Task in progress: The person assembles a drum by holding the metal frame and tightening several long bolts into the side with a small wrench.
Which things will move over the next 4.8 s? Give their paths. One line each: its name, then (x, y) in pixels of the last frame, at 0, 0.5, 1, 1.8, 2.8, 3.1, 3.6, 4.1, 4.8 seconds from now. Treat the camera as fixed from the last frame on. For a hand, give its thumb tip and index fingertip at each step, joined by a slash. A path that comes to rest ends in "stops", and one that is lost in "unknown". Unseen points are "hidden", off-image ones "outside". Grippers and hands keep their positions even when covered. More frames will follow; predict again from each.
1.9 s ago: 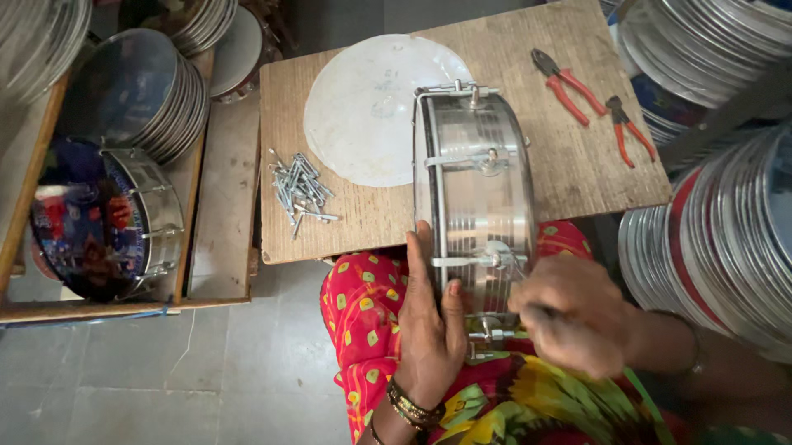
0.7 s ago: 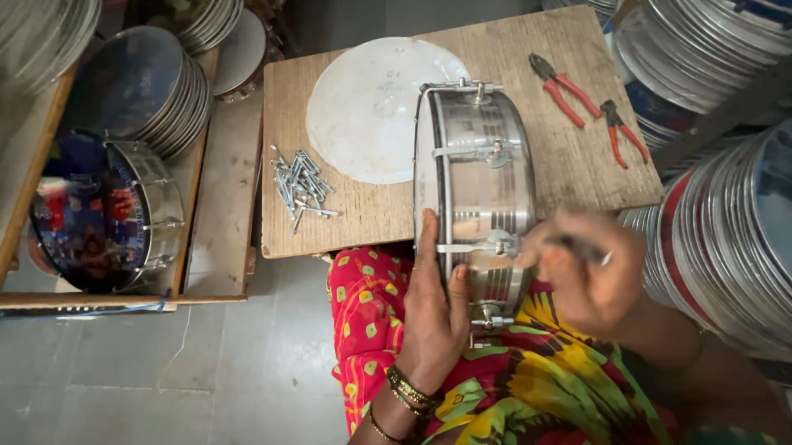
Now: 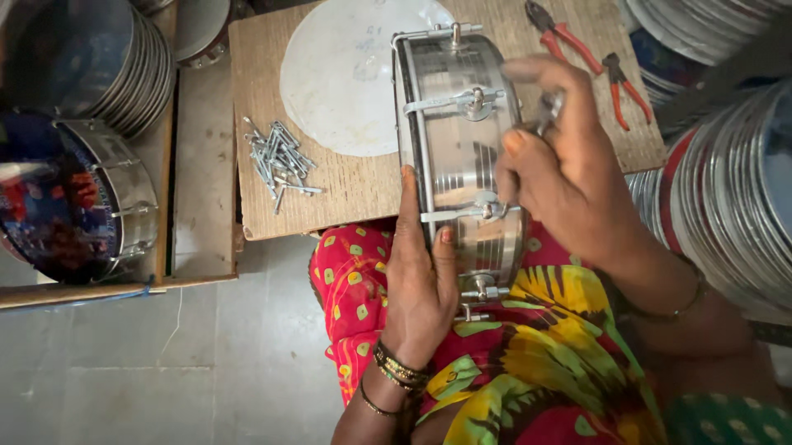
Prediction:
chrome snare drum: (460, 167) (453, 172) (439, 156) (449, 150) (463, 147) (462, 142) (454, 148) stops
larger steel wrench: (532, 142) (580, 312) (549, 303) (557, 205) (554, 301) (528, 258) (521, 288) (511, 205) (503, 206)
left hand: (443, 227)/(402, 174) (426, 201)/(382, 147) (414, 184)/(367, 135) (435, 189)/(387, 138) (440, 189)/(395, 135) (439, 191)/(392, 138) (433, 185)/(386, 133) (430, 197)/(386, 148) (431, 196)/(388, 144)
right hand: (515, 136)/(518, 73) (575, 310)/(619, 292) (541, 326)/(580, 342) (549, 212)/(551, 162) (553, 318)/(541, 301) (535, 245)/(539, 208) (528, 305)/(534, 310) (508, 212)/(493, 167) (495, 211)/(478, 170)

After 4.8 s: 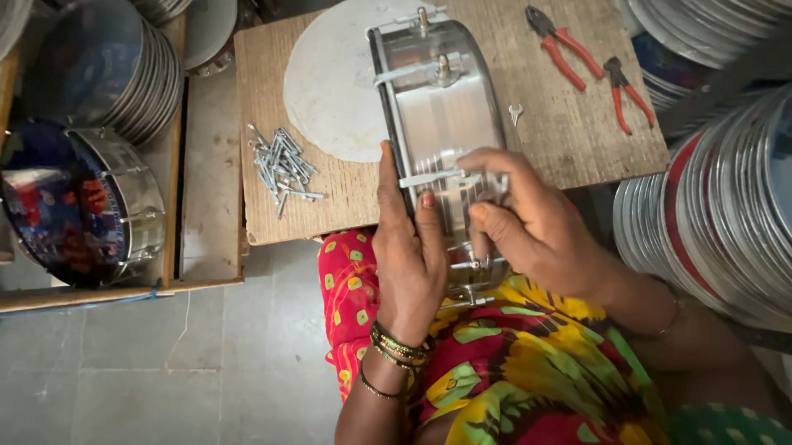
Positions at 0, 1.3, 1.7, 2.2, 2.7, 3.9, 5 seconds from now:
chrome snare drum: (442, 155) (448, 145) (445, 166) (456, 177) (461, 165) (452, 182) (415, 205)
larger steel wrench: (493, 210) (524, 263) (499, 230) (492, 265) (555, 240) (632, 113) hidden
left hand: (423, 200)/(381, 150) (426, 185)/(381, 129) (424, 200)/(381, 145) (423, 152)/(389, 90) (427, 161)/(397, 96) (421, 136)/(381, 91) (371, 225)/(359, 191)
right hand: (485, 215)/(468, 175) (516, 266)/(519, 239) (485, 230)/(477, 189) (489, 275)/(478, 244) (548, 248)/(568, 231) (656, 78)/(682, 11) (478, 153)/(458, 155)

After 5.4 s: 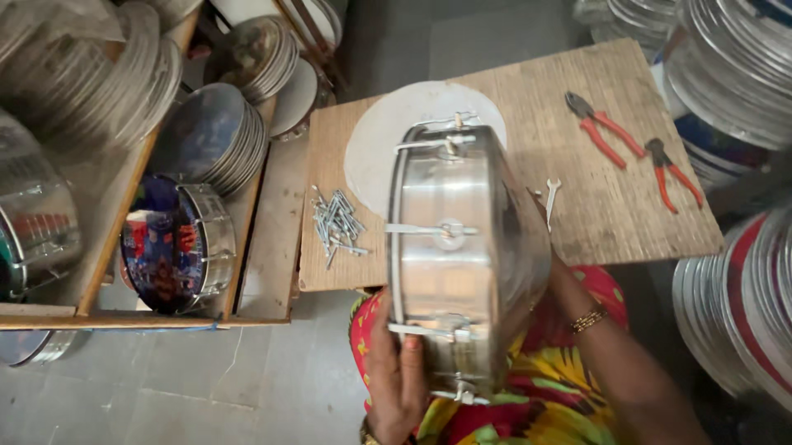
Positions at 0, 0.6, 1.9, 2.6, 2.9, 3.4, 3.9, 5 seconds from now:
chrome snare drum: (460, 260) (437, 249) (463, 272) stops
larger steel wrench: hidden (539, 222) (518, 246) (540, 267) (563, 322) (524, 263) (517, 282) (497, 346)
left hand: (409, 336)/(390, 291) (395, 280)/(352, 237) (439, 316)/(404, 262) (440, 316)/(406, 263) (438, 313)/(405, 261) (439, 320)/(407, 267) (438, 321)/(408, 268) (436, 322)/(402, 271)
right hand: (516, 202)/(499, 204) (536, 204)/(541, 206) (518, 213)/(513, 188) (545, 257)/(555, 218) (559, 317)/(571, 288) (527, 244)/(523, 212) (512, 281)/(507, 239) (500, 356)/(496, 362)

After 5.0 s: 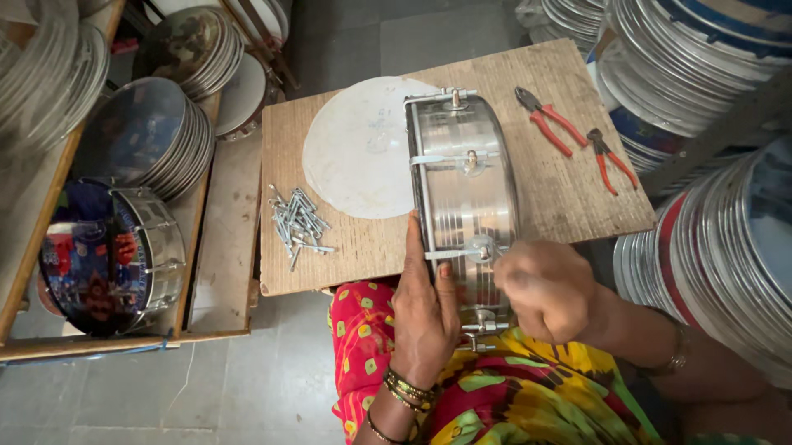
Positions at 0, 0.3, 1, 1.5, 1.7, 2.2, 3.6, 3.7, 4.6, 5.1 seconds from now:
chrome snare drum: (465, 213) (458, 214) (463, 211) (456, 212) (448, 209) (455, 208) (469, 216) (467, 215) stops
larger steel wrench: (510, 266) (501, 189) (511, 252) (516, 189) (537, 256) (520, 204) (583, 226) (558, 261) (567, 244) (524, 220)
left hand: (441, 265)/(406, 218) (438, 265)/(401, 219) (444, 260)/(408, 212) (436, 246)/(397, 201) (426, 241)/(390, 199) (438, 249)/(401, 203) (447, 259)/(414, 211) stops
right hand: (511, 279)/(513, 275) (499, 167)/(490, 135) (513, 256)/(515, 250) (513, 197)/(513, 157) (531, 253)/(547, 241) (510, 195)/(520, 162) (572, 218)/(593, 182) (545, 261)/(573, 244) (560, 234)/(584, 208) (515, 210)/(524, 173)

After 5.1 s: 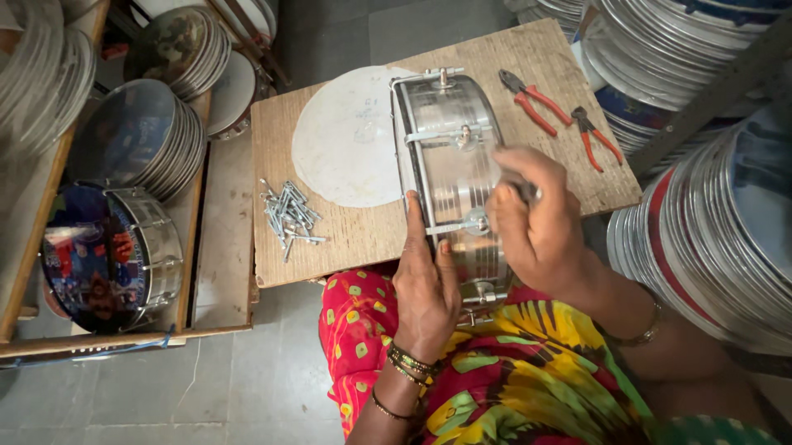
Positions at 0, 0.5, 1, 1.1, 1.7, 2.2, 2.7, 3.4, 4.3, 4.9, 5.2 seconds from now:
chrome snare drum: (452, 195) (451, 200) (450, 205) (452, 205) (450, 219) (434, 226) (422, 238) (432, 221) (450, 179) stops
larger steel wrench: (510, 200) (548, 226) (542, 210) (540, 220) (528, 249) (568, 192) hidden hidden (599, 137) (536, 228) (537, 184)
left hand: (441, 244)/(406, 198) (432, 243)/(394, 198) (431, 254)/(393, 209) (432, 261)/(396, 215) (439, 222)/(369, 177) (385, 227)/(358, 193) (380, 253)/(352, 218) (395, 294)/(366, 260) (432, 217)/(391, 174) (437, 222)/(397, 183) (435, 229)/(396, 187)
right hand: (501, 191)/(507, 153) (537, 225)/(553, 194) (528, 210)/(548, 176) (532, 219)/(549, 183) (519, 254)/(527, 221) (576, 163)/(565, 151) (487, 218)/(476, 213) (485, 175)/(468, 177) (619, 116)/(622, 105) (535, 230)/(546, 220) (533, 181)/(539, 157)

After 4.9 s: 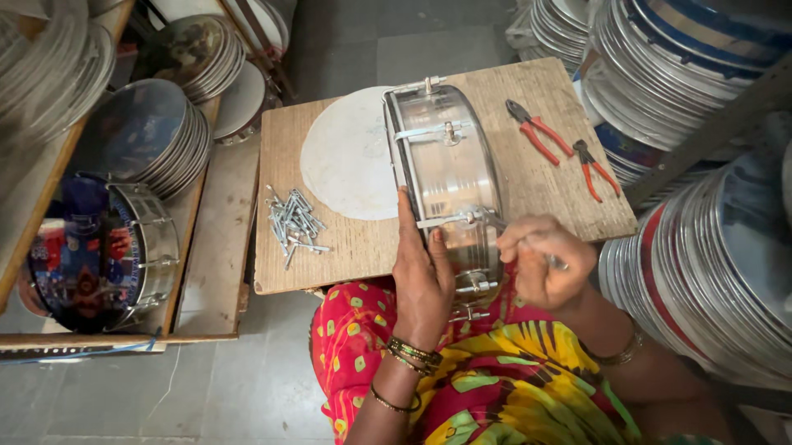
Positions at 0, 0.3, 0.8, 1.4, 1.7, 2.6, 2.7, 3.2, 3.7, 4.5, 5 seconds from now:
larger steel wrench: (526, 241) (529, 199) (533, 247) (512, 176) (506, 242) (514, 217) (506, 189) (499, 253) (487, 189) (486, 197) (504, 255)
left hand: (433, 229)/(398, 190) (431, 237)/(397, 193) (425, 238)/(387, 194) (423, 248)/(387, 210) (427, 244)/(394, 201) (429, 245)/(395, 199) (431, 249)/(399, 203) (427, 246)/(393, 206) (430, 250)/(397, 207) (436, 256)/(406, 211) (437, 251)/(403, 206)
right hand: (525, 243)/(536, 233) (526, 196)/(532, 174) (528, 235)/(536, 223) (506, 172)/(504, 141) (501, 231)/(503, 216) (501, 213)/(502, 194) (495, 184)/(492, 149) (513, 256)/(524, 251) (486, 173)/(478, 136) (477, 179)/(465, 145) (502, 259)/(510, 252)

